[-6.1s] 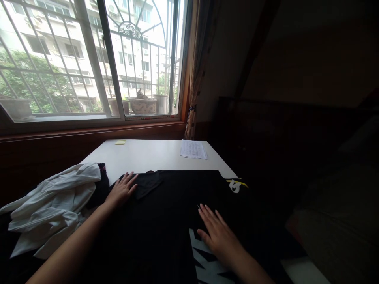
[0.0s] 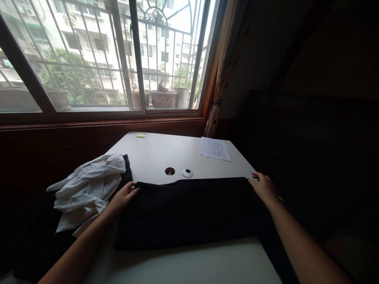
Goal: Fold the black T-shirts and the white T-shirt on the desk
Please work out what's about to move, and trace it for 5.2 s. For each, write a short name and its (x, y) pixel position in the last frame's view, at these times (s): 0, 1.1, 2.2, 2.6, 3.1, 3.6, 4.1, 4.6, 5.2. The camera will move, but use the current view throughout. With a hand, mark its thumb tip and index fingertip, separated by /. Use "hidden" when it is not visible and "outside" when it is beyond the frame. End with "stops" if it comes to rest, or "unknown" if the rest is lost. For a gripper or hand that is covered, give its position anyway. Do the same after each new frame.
black Nike T-shirt: (195, 211) (185, 215) (194, 213) (196, 211) stops
left hand: (142, 188)/(141, 187) (141, 196)/(144, 184) (141, 188)/(137, 192) (140, 189)/(141, 187) (142, 188)/(140, 185) (141, 187)/(138, 188) (163, 187)/(164, 184) (164, 182)/(163, 183) (163, 183)/(162, 182)
right hand: (246, 178)/(248, 174) (154, 201)/(153, 199) (249, 183)/(250, 183) (256, 175)/(259, 175) (245, 176)/(247, 174) (248, 174)/(250, 174) (247, 174)/(249, 174) (247, 176)/(250, 176) (255, 186)/(257, 180)

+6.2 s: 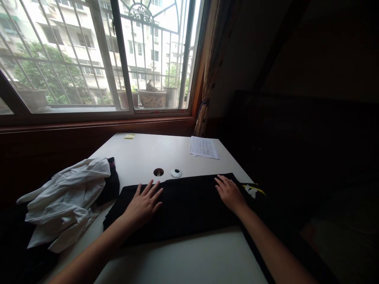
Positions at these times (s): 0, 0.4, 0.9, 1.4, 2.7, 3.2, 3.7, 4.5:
left hand: (162, 203)/(165, 190) (160, 196)/(159, 183) (128, 190)/(130, 180) (150, 228)/(154, 207) (112, 223)/(116, 210) (114, 221)/(115, 210) (115, 222)/(116, 211) (106, 221)/(110, 209)
right hand: (217, 187)/(213, 179) (215, 186)/(214, 177) (239, 185)/(235, 180) (240, 186)/(238, 183) (241, 188)/(247, 193) (243, 194)/(249, 199) (246, 197)/(248, 196) unknown

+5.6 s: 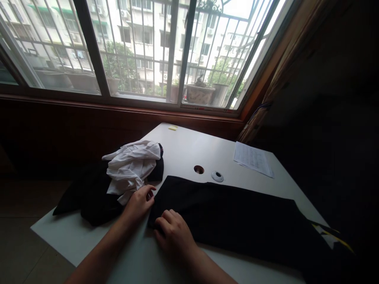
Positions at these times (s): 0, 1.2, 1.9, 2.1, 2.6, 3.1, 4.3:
left hand: (152, 197)/(157, 191) (154, 200)/(164, 195) (159, 198)/(172, 192) (174, 193)/(184, 187) (180, 191)/(184, 180) (179, 191)/(183, 179) (177, 193)/(180, 181)
right hand: (158, 230)/(156, 226) (157, 239)/(157, 240) (171, 216)/(172, 220) (171, 216)/(173, 220) (187, 204)/(185, 193) (237, 197)/(240, 187) (322, 247)/(333, 258)

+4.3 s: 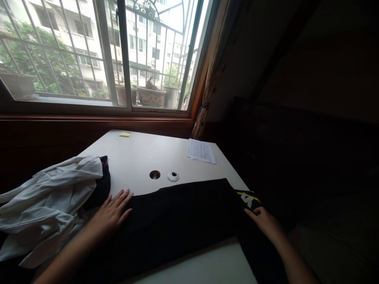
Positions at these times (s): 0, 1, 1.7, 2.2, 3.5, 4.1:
black Nike T-shirt: (176, 222) (166, 231) (154, 233) (163, 232) (166, 236) (165, 239)
left hand: (130, 210)/(133, 194) (128, 212)/(131, 196) (127, 212)/(131, 195) (132, 219)/(138, 202) (133, 218)/(140, 203) (132, 218)/(140, 204)
right hand: (246, 208)/(253, 213) (195, 194)/(195, 193) (192, 218)/(190, 205) (214, 211)/(208, 203) (182, 237)/(178, 218) (175, 269)/(176, 244)

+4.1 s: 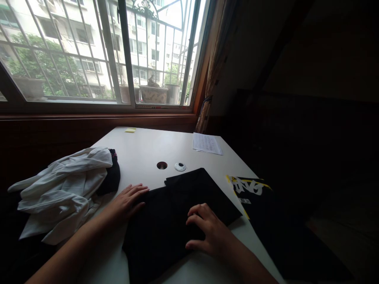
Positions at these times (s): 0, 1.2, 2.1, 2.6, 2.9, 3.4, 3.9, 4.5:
black Nike T-shirt: (176, 221) (182, 218) (188, 209) (189, 210) (189, 213) (188, 215) stops
left hand: (143, 203)/(150, 191) (149, 243)/(138, 250) (157, 241)/(170, 230) (158, 247)/(170, 229) (158, 240)/(169, 228) (156, 242)/(166, 231) (154, 213)/(164, 198) (154, 210)/(157, 213)
right hand: (189, 248)/(188, 226) (204, 215)/(198, 207) (215, 204)/(206, 200) (218, 201)/(212, 198) (217, 206)/(213, 209) (218, 195)/(215, 206) (214, 203)/(212, 201) (218, 216)/(216, 209)

